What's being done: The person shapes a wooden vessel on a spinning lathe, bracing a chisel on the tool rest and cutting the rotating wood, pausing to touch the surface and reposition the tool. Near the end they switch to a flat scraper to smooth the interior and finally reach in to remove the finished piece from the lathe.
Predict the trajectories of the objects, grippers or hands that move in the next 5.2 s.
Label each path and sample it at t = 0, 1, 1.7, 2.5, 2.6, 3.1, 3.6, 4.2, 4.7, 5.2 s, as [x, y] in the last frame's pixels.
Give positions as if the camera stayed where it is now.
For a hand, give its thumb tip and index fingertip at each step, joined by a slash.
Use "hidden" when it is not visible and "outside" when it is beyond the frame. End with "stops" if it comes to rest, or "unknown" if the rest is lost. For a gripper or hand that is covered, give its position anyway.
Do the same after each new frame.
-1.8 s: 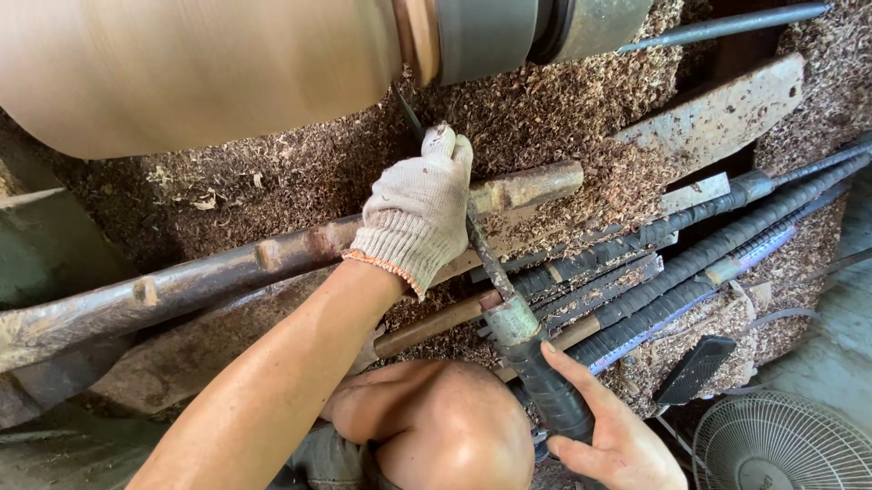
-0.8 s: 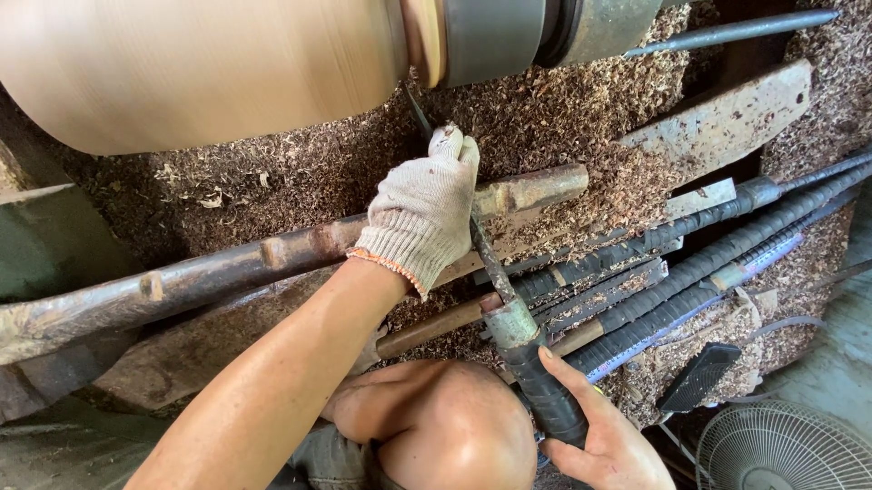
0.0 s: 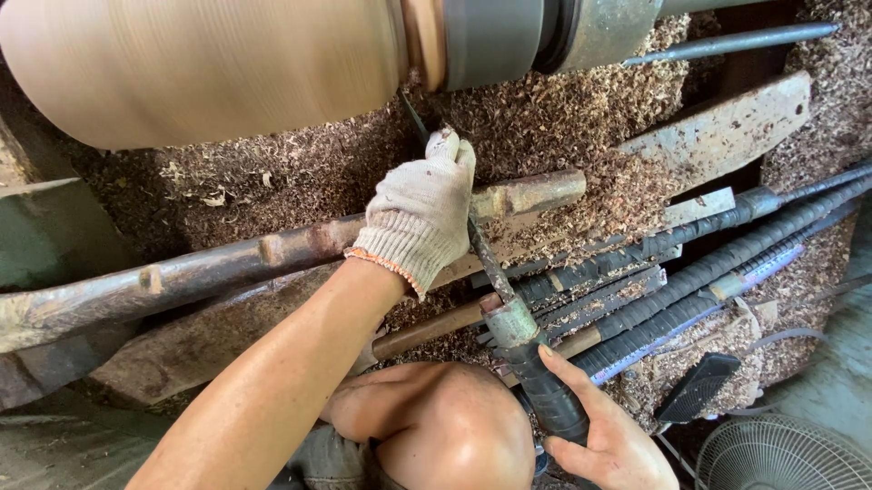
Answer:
pointed chisel with black wrapped handle and pale green ferrule: [530, 365] [512, 378] outside [689, 352] [710, 331] stops
chisel with black taped wooden handle and orange-banded collar: [644, 248] [644, 248] [644, 248] [644, 248] [644, 248] [616, 275] [847, 484] [519, 430] [538, 372] [525, 355]
left hand: [443, 225]/[456, 153] [440, 220]/[484, 141] [352, 61]/outside [211, 209]/[213, 147] [204, 230]/[232, 194] [171, 224]/[181, 228] [211, 269]/[149, 185] [431, 53]/outside [475, 243]/[516, 189] [444, 232]/[440, 190]
right hand: [552, 448]/[536, 348] [513, 461]/[521, 361] outside/[697, 478] [588, 371]/[620, 373] [576, 341]/[611, 345] [528, 271]/[595, 283] outside [514, 463]/[521, 356] [522, 396]/[546, 311] [526, 393]/[512, 300]

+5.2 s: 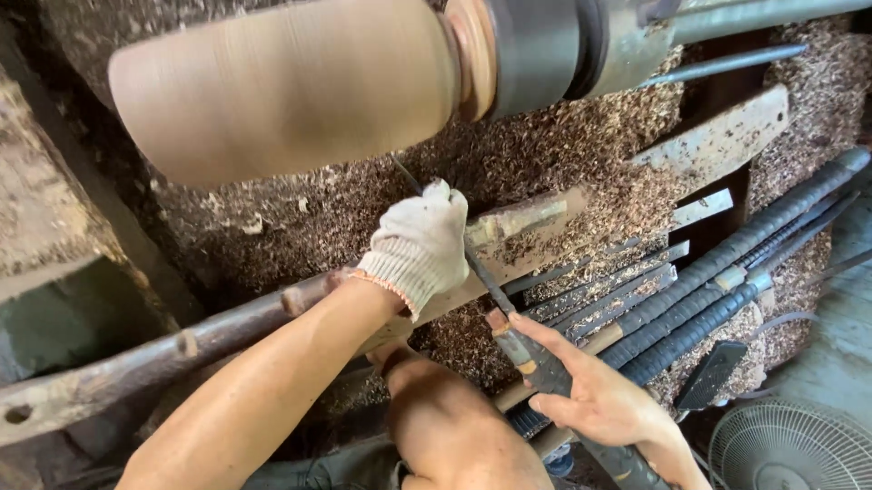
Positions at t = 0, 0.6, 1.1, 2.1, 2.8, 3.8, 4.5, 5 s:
chisel with black taped wooden handle and orange-banded collar: [541, 367] [501, 371] [456, 388] [522, 354] [481, 376] [579, 332] [581, 313] [558, 333]
left hand: [451, 263]/[442, 224] [448, 266]/[438, 233] [439, 272]/[438, 230] [458, 266]/[438, 227] [454, 265]/[446, 226] [469, 233]/[477, 198] [485, 238]/[480, 210] [482, 239]/[483, 209]
right hand: [543, 404]/[519, 318] [508, 417]/[496, 341] [475, 422]/[475, 348] [537, 405]/[515, 330] [502, 413]/[499, 339] [575, 397]/[549, 311] [572, 391]/[547, 310] [548, 401]/[539, 326]

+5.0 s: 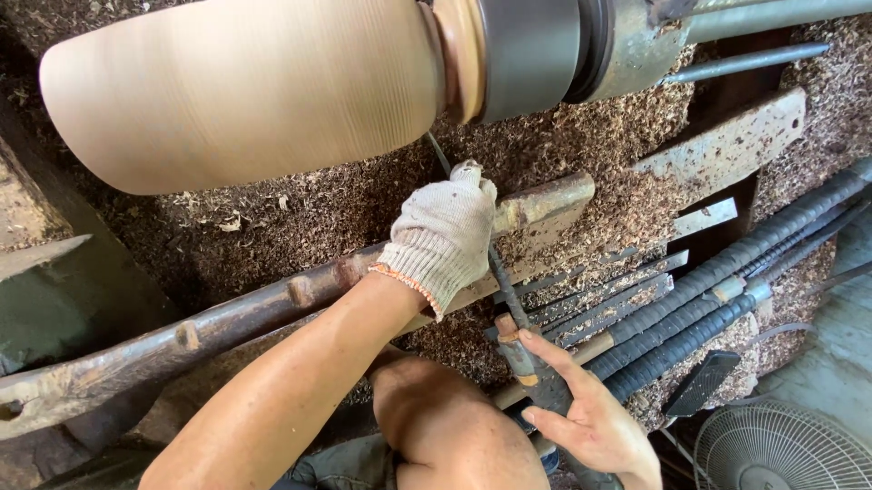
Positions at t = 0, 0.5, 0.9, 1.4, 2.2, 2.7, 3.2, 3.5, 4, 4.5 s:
chisel with black taped wooden handle and orange-banded collar: [538, 381] [566, 373] [595, 356] [574, 376] [618, 341] [599, 355] [590, 357] stops
left hand: [472, 246]/[475, 214] [477, 244]/[479, 213] [481, 236]/[480, 215] [490, 245]/[491, 213] [508, 243]/[482, 220] [502, 244]/[483, 220] stops
right hand: [529, 418]/[526, 338] [562, 411]/[543, 328] [597, 400]/[572, 320] [568, 414]/[552, 327] [622, 380]/[580, 305] [600, 387]/[570, 316] [589, 394]/[563, 322] [584, 394]/[561, 322] [590, 398]/[570, 324] [594, 401]/[570, 315]

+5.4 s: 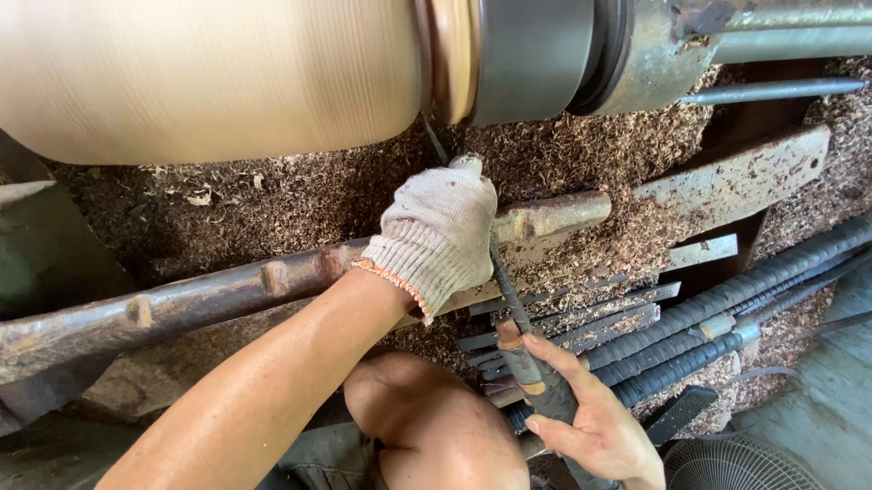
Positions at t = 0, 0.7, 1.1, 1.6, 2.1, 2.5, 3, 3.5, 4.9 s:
chisel with black taped wooden handle and orange-banded collar: [542, 387] [535, 388] [535, 388] [532, 391] [534, 391] [536, 391] [543, 396] [560, 390] [560, 384]
left hand: [472, 253]/[464, 210] [474, 249]/[467, 201] [470, 261]/[475, 207] [471, 254]/[471, 211] [473, 256]/[472, 210] [471, 257]/[472, 211] [467, 238]/[492, 158] [475, 243]/[478, 196] [476, 237]/[467, 191]
right hand: [536, 426]/[530, 336] [523, 428]/[523, 346] [524, 429]/[515, 344] [522, 429]/[513, 350] [522, 429]/[516, 352] [524, 427]/[518, 351] [533, 432]/[528, 354] [550, 432]/[540, 352] [551, 427]/[542, 350]

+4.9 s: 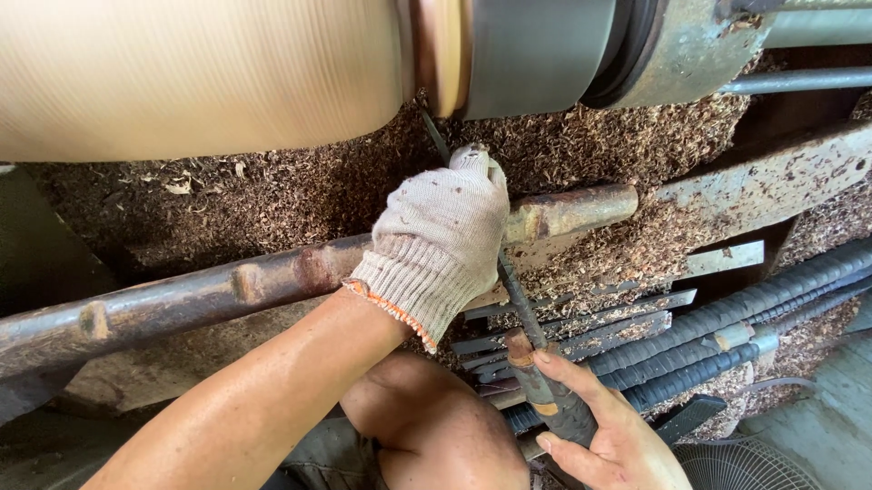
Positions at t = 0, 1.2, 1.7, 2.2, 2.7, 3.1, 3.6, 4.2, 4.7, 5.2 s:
chisel with black taped wooden handle and orange-banded collar: [557, 403] [552, 401] [550, 400] [550, 399] [536, 411] [498, 414] [495, 418] [502, 416] [507, 414] [501, 419]
left hand: [476, 238]/[469, 187] [473, 230]/[471, 190] [474, 229]/[469, 189] [473, 233]/[470, 191] [459, 248]/[489, 168] [440, 272]/[456, 202] [447, 270]/[449, 214] [446, 262]/[441, 218] [444, 260]/[436, 219] [449, 271]/[440, 229]
right hand: [545, 442]/[542, 360] [541, 443]/[538, 361] [540, 442]/[537, 360] [541, 438]/[538, 359] [523, 451]/[522, 351] [481, 452]/[498, 354] [476, 451]/[493, 360] [491, 457]/[503, 363] [501, 463]/[505, 357] [489, 461]/[500, 365]

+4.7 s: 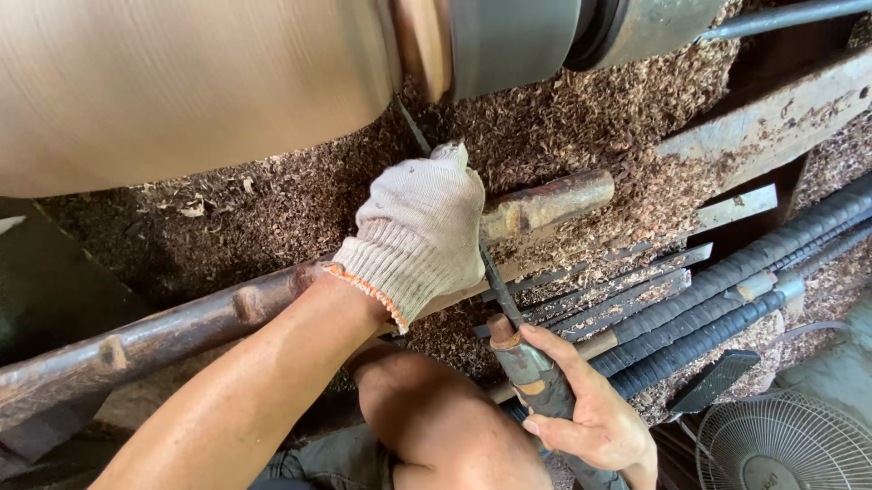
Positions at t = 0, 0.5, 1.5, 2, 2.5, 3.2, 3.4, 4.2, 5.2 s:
chisel with black taped wooden handle and orange-banded collar: [538, 382] [534, 388] [532, 386] [537, 387] [581, 371] [557, 382] [553, 382] [543, 382] [542, 380]
left hand: [457, 246]/[443, 209] [463, 255]/[449, 218] [462, 252]/[443, 204] [466, 251]/[478, 156] [468, 250]/[451, 231] [469, 249]/[445, 205] [468, 249]/[447, 206] [464, 251]/[448, 199] [462, 252]/[449, 197]
right hand: [539, 432]/[527, 333] [527, 432]/[524, 340] [527, 429]/[524, 335] [526, 427]/[527, 332] [583, 407]/[553, 317] [550, 418]/[538, 326] [545, 416]/[532, 325] [536, 417]/[533, 331] [539, 427]/[531, 328]

